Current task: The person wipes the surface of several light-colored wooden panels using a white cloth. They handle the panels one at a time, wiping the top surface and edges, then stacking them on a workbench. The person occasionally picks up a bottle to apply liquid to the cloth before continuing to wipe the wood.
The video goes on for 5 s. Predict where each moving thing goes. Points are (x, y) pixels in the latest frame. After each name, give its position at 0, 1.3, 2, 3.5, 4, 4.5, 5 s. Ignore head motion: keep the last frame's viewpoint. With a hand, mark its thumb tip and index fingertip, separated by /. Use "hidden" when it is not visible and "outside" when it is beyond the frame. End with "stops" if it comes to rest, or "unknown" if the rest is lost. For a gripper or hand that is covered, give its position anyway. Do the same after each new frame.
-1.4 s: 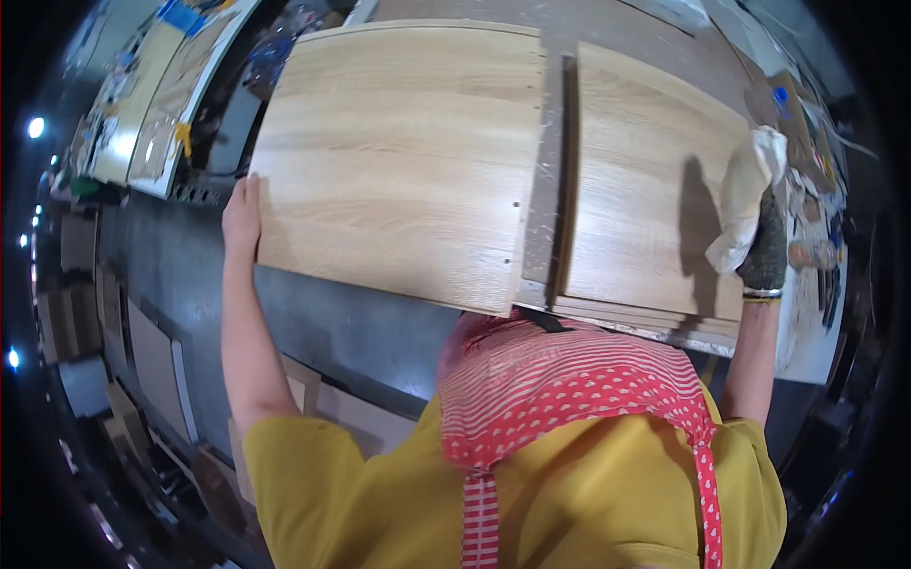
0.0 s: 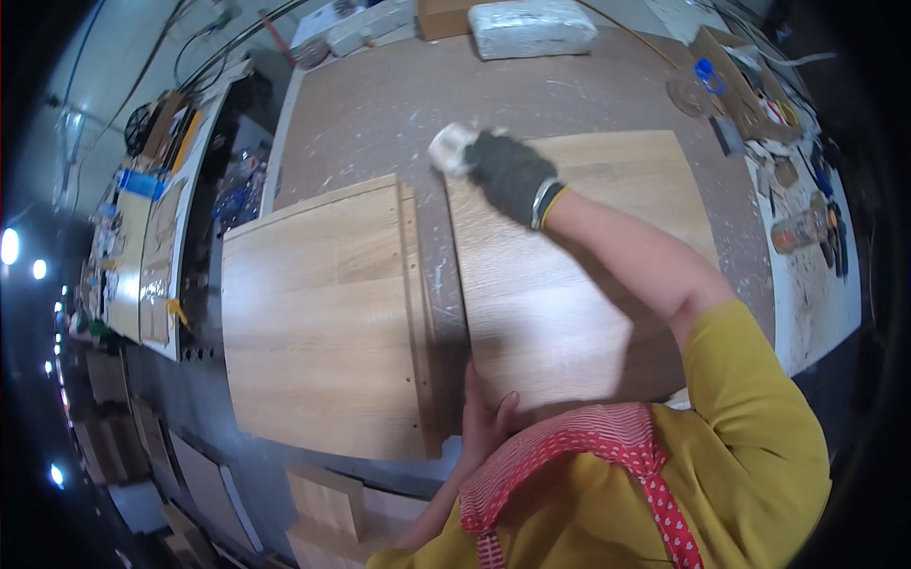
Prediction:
white cloth: (454, 148) (544, 331) (650, 292) (502, 396) (696, 343) (726, 320) (692, 276)
left hand: (516, 394)/(477, 354) (515, 262)/(513, 226) (523, 234)/(520, 204) unknown
right hand: (487, 165)/(474, 157) (597, 295)/(583, 275) (639, 336)/(636, 323) (524, 429)/(523, 419) (675, 381)/(683, 370) (707, 359)/(710, 341) (694, 313)/(691, 293)

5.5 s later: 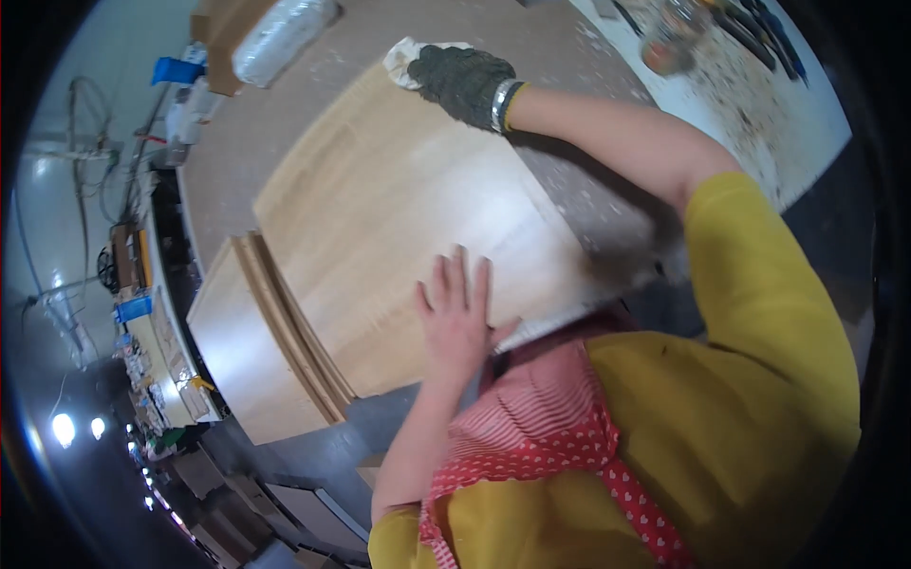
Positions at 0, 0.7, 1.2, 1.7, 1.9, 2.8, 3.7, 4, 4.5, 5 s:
white cloth: (406, 61) (538, 237) (553, 244) (612, 307) (696, 281) (718, 198) (718, 189) (713, 199) (723, 250) (487, 151)
plastic bottle with orange cap: (675, 34) (675, 34) (675, 34) (675, 34) (675, 34) (675, 34) (694, 93) (698, 108) (692, 35) (668, 102)
left hand: (512, 321)/(482, 261) (485, 324)/(481, 273) (492, 327)/(490, 276) (498, 324)/(496, 275) (532, 322)/(530, 270) (663, 72)/(621, 40) (643, 98)/(693, 87) (643, 113)/(686, 93) (685, 57)/(651, 11) (439, 109)/(422, 73)
right hand: (422, 84)/(413, 75) (576, 265)/(562, 250) (563, 262)/(544, 237) (626, 328)/(617, 309) (703, 291)/(702, 266) (738, 221)/(713, 192) (732, 201)/(715, 171) (734, 203)/(713, 173) (715, 269)/(715, 247) (547, 201)/(542, 178)

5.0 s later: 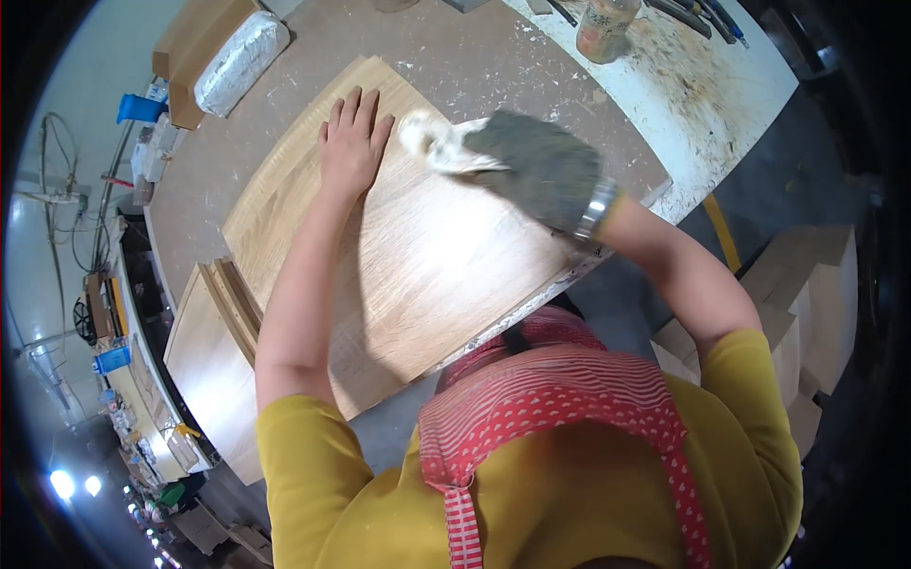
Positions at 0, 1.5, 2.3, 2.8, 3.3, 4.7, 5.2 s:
white cloth: (436, 141) (464, 187) (445, 155) (436, 299) (447, 200) (570, 196) (656, 136)
light wooden panel: (399, 235) (399, 235) (399, 235) (399, 235) (399, 235) (399, 235) (221, 150)
left hand: (390, 117)/(371, 86) (393, 186)/(379, 153) (401, 195)/(391, 159) (399, 197)/(390, 162) (404, 196)/(397, 161) (401, 358)/(392, 325) (61, 239)/(49, 208)
right hand: (500, 180)/(492, 159) (500, 225)/(504, 200) (474, 196)/(466, 174) (478, 299)/(463, 283) (489, 228)/(479, 215) (602, 231)/(583, 192) (674, 164)/(660, 131)

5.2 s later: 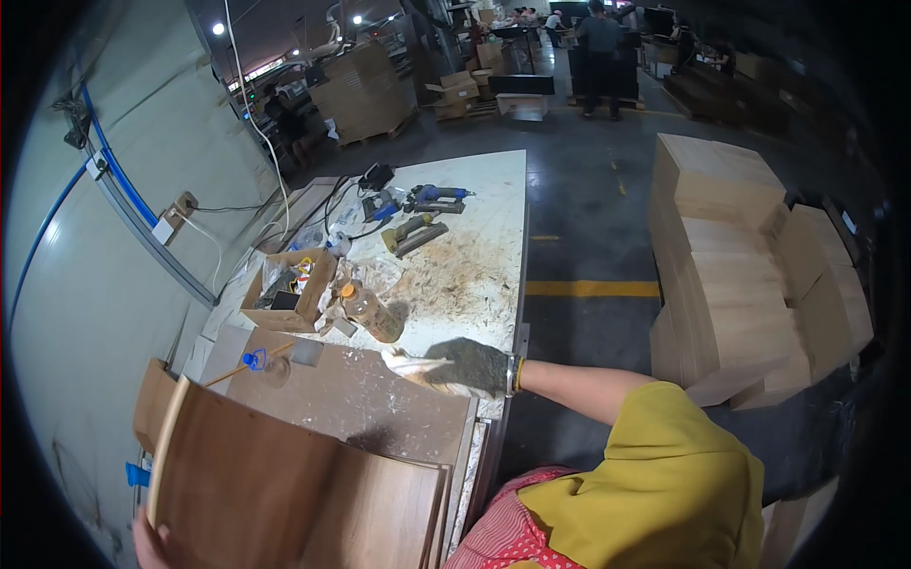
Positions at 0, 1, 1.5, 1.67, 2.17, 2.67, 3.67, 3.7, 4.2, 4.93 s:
white cloth: (420, 370) (466, 402) (340, 445) (286, 411) (299, 419) (462, 402) outside outside (260, 555) (252, 527)
light wooden panel: (242, 491) (379, 508) (378, 510) (375, 504) (387, 514) (376, 513) stops
left hand: (165, 520)/(149, 504) (270, 474)/(265, 476) (294, 450)/(295, 459) (298, 447)/(297, 456) (292, 452)/(288, 456) (288, 474)/(268, 465) (279, 564)/(291, 553) (284, 568)/(293, 557) (421, 548)/(390, 534) (405, 553)/(385, 535)
right hand: (431, 376)/(429, 359) (463, 400)/(470, 390) (360, 451)/(359, 444) (297, 417)/(299, 411) (318, 431)/(320, 420) (488, 422)/(471, 411) outside outside (275, 553)/(273, 554) (263, 532)/(259, 529)

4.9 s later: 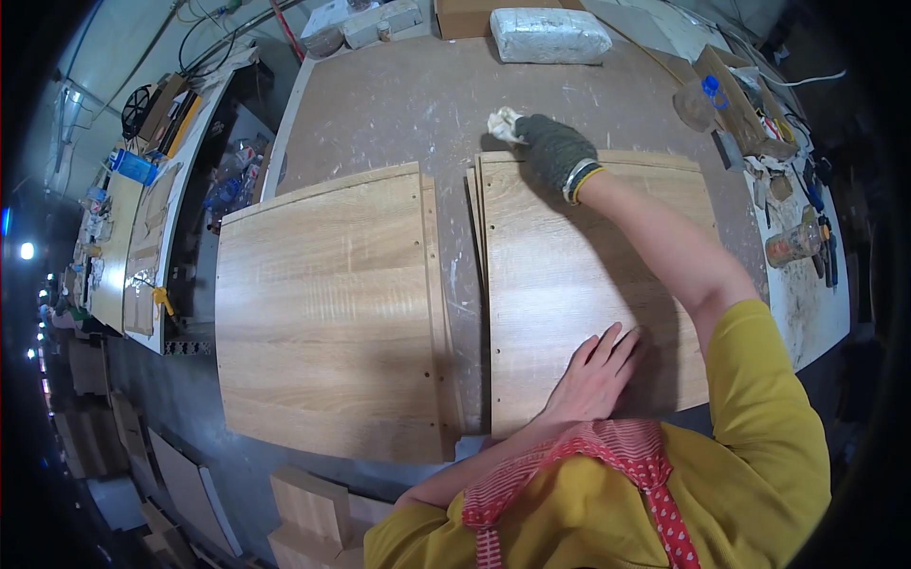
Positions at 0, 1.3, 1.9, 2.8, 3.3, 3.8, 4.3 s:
white cloth: (504, 125) (719, 330) (722, 346) (726, 354) (515, 421) (701, 261) (585, 266)
light wooden panel: (595, 284) (588, 285) (584, 293) (531, 308) (345, 347) (344, 307) (325, 324)
left hand: (623, 384)/(634, 347) (509, 349)/(465, 353) (493, 348)/(462, 363) (383, 394)/(374, 404) (226, 387)/(227, 394) (224, 363)/(223, 358) (574, 466)/(573, 457)
right hand: (508, 147)/(505, 138) (709, 318)/(703, 305) (713, 333)/(710, 324) (706, 334)/(695, 319) (474, 407)/(476, 392) (711, 278)/(715, 232) (590, 313)/(581, 299)

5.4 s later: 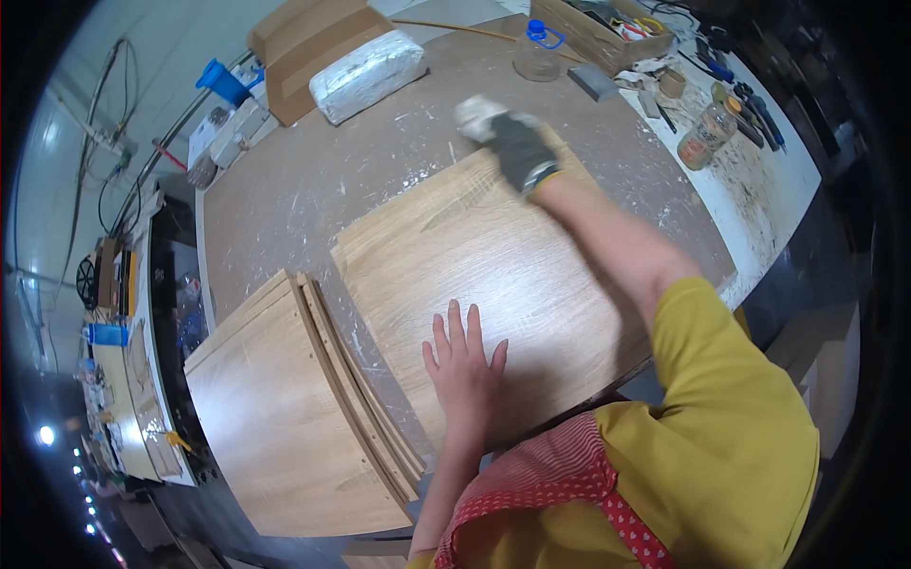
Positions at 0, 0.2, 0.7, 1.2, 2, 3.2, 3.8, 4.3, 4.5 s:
white cloth: (478, 117) (441, 164) (401, 214) (510, 106) (606, 289) (530, 393) (707, 273) (691, 276) (671, 276)
right hand: (474, 143)/(464, 136) (466, 185)/(458, 175) (424, 206)/(412, 194) (523, 128)/(517, 122) (628, 306)/(616, 293) (563, 411)/(558, 400) (711, 294)/(708, 282) (700, 289)/(699, 276) (680, 306)/(676, 289)

